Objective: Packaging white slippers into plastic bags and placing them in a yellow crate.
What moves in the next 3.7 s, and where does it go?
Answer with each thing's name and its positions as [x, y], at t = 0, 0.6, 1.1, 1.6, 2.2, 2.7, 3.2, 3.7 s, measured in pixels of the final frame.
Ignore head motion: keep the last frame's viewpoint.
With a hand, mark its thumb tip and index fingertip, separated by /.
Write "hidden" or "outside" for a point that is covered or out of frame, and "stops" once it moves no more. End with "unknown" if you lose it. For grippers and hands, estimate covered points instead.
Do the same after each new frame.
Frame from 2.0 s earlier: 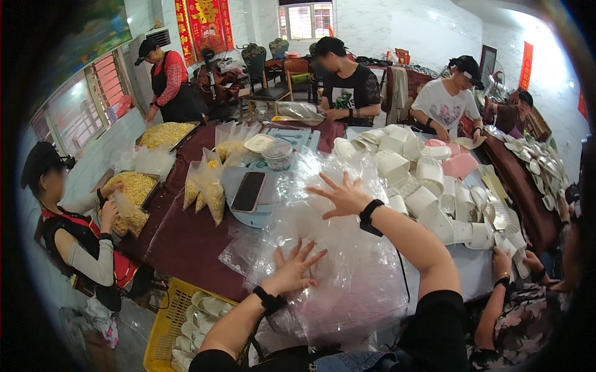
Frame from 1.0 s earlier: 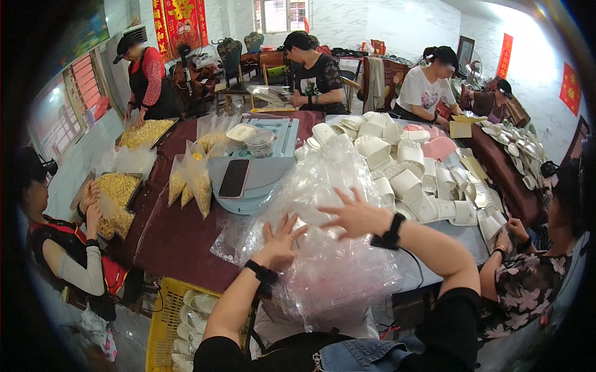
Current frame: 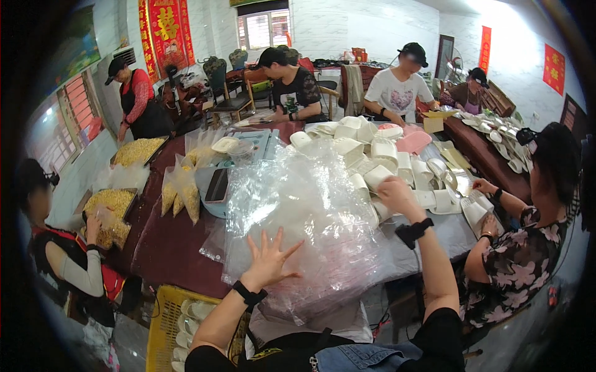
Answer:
pair of white slippers: [374, 183] [384, 176] [434, 217] [407, 236] [414, 229] [354, 237] [435, 257] [330, 282]
clear plastic bag: [303, 219] [303, 219] [303, 219] [282, 233] [278, 230] [270, 233] [287, 235] [280, 233]
left hand: [300, 277]/[304, 244] [304, 282]/[293, 253] [310, 271]/[300, 248] [279, 263]/[284, 256] [238, 244]/[241, 244] [244, 256]/[246, 248] [284, 273]/[294, 256] [278, 252]/[277, 259]
right hand: [379, 197]/[375, 192] [382, 191]/[376, 185] [433, 238]/[430, 234] [407, 258]/[405, 247] [410, 252]/[412, 239] [360, 260]/[356, 242] [430, 279]/[423, 259] [344, 309]/[333, 296]

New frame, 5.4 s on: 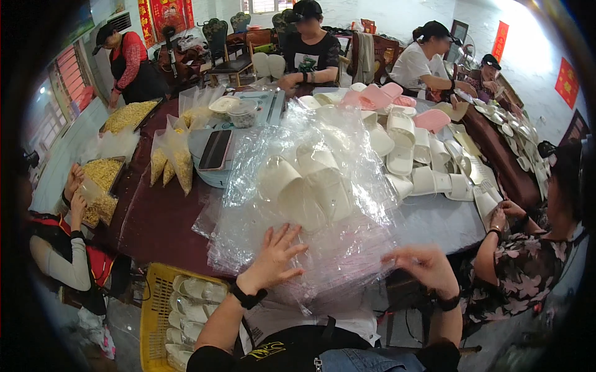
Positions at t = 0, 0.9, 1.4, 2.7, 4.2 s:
pair of white slippers: [305, 186] [302, 203] [289, 199] [291, 213] [184, 302]
clear plastic bag: [307, 206] [304, 210] [293, 207] [290, 218] [186, 303]
left hand: [300, 271]/[307, 246] [276, 252]/[275, 252] [230, 236]/[244, 230] [270, 236]/[265, 224] [181, 319]/[181, 317]
right hand: [396, 268]/[387, 257] [368, 221]/[362, 201] [353, 206]/[346, 170] [357, 222]/[336, 199] [366, 206]/[356, 193]

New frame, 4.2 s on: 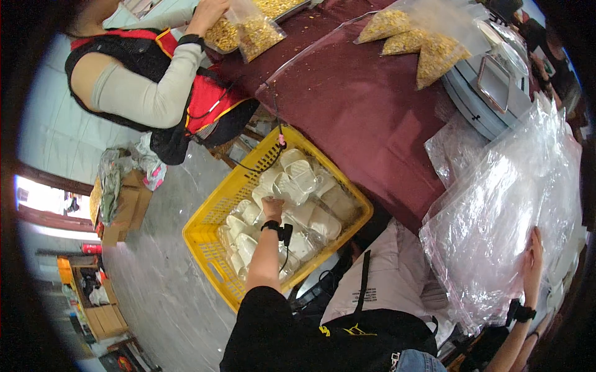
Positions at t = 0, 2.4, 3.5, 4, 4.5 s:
pair of white slippers: hidden hidden [509, 329] [522, 303] [528, 297]
clear plastic bag: [503, 219] [490, 199] [507, 195] [506, 192] [510, 190]
left hand: [273, 195]/[274, 193] [476, 256]/[488, 252] [514, 234]/[513, 229] [510, 281]/[524, 267] [513, 277]/[532, 268]
right hand: [530, 250]/[534, 231] [543, 320]/[552, 310] [497, 346]/[501, 337] [504, 313]/[510, 305] [508, 306]/[515, 297]

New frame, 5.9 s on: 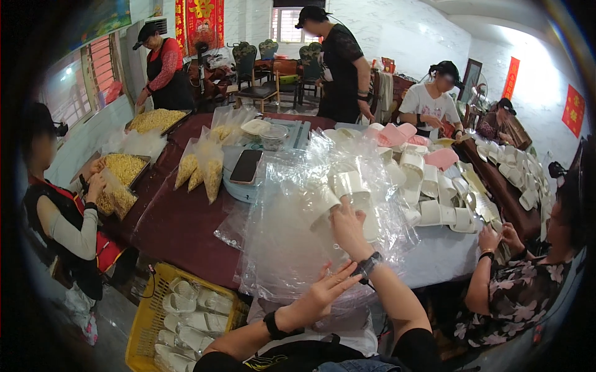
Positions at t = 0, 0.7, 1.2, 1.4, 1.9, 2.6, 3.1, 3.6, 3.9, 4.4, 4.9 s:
pair of white slippers: [343, 205] [333, 227] [332, 231] [331, 230] [327, 227] [313, 224] [315, 228] [279, 238] [196, 264] [172, 347] [176, 340]
clear plastic bag: [317, 228] [322, 233] [325, 232] [325, 234] [327, 230] [314, 226] [315, 230] [281, 239] [197, 263] [173, 345] [177, 340]
left hand: [335, 292]/[361, 276] [311, 262]/[298, 261] [310, 281]/[302, 288] [313, 283]/[309, 287] [273, 256]/[281, 252] [267, 261]/[263, 244] [285, 258]/[279, 247] [257, 272]/[253, 255] [178, 315]/[164, 289] [163, 361]/[156, 350] [183, 356]/[176, 354]
right hand: [333, 220]/[335, 213] [410, 294]/[403, 290] [378, 257]/[381, 231] [382, 259]/[379, 236] [384, 246]/[373, 216] [363, 256]/[356, 252] [364, 269]/[353, 247] [346, 303]/[329, 299] [358, 298]/[336, 276] [358, 297]/[341, 272] [369, 293]/[349, 268]

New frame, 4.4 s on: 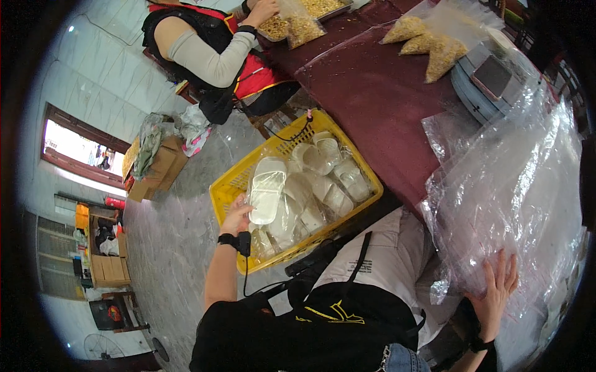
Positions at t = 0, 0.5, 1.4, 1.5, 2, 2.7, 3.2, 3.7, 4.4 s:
pair of white slippers: [275, 197] [282, 187] [280, 184] [300, 183] hidden hidden hidden hidden hidden
clear plastic bag: [277, 195] [284, 187] [281, 186] [301, 185] hidden hidden hidden hidden hidden
pair of white slippers: hidden hidden hidden hidden hidden [555, 291] [533, 317] [539, 306] [528, 311]
clear plastic bag: hidden hidden hidden hidden [528, 205] [528, 205] [528, 205] [528, 205] [523, 218]
left hand: [253, 208]/[253, 194] [277, 205]/[272, 200] [307, 210]/[312, 196] [327, 208]/[325, 194] [342, 183]/[344, 182] [462, 253]/[491, 226] [459, 252]/[489, 218] [462, 250]/[491, 214] [474, 241]/[501, 247]
right hand: [471, 296]/[489, 264] [478, 302]/[495, 267] [477, 299]/[494, 271] [477, 306]/[495, 280] [469, 305]/[490, 261] [548, 289]/[561, 286] [533, 326]/[539, 324] [530, 287]/[550, 296] [522, 321]/[533, 316]

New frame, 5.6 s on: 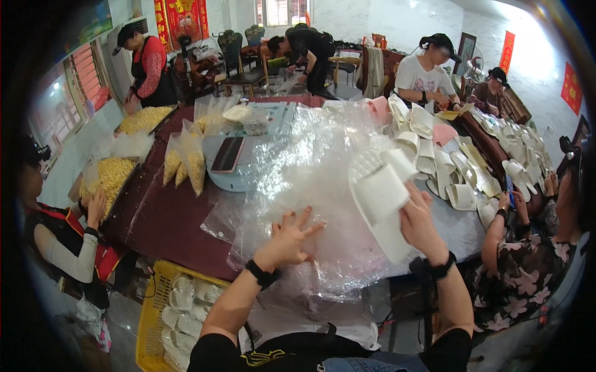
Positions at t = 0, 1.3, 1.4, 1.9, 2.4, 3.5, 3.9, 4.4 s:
pair of white slippers: [384, 195] [409, 182] [413, 215] [357, 250] [338, 198] [335, 218] stops
clear plastic bag: [312, 219] [309, 209] [309, 213] [299, 222] [311, 219] [323, 213] [318, 222] [313, 223]
left hand: [305, 259]/[321, 227] [305, 244]/[297, 215] [299, 238]/[296, 210] [303, 246]/[329, 217] [328, 273]/[360, 256] [299, 279]/[318, 271] [291, 266]/[297, 267] [302, 263]/[307, 250]
right hand: [403, 208]/[396, 194] [417, 196]/[412, 178] [417, 236]/[412, 213] [367, 254]/[363, 247] [337, 217]/[338, 209] [397, 258]/[378, 249] [375, 261]/[373, 263] [373, 241]/[385, 241]

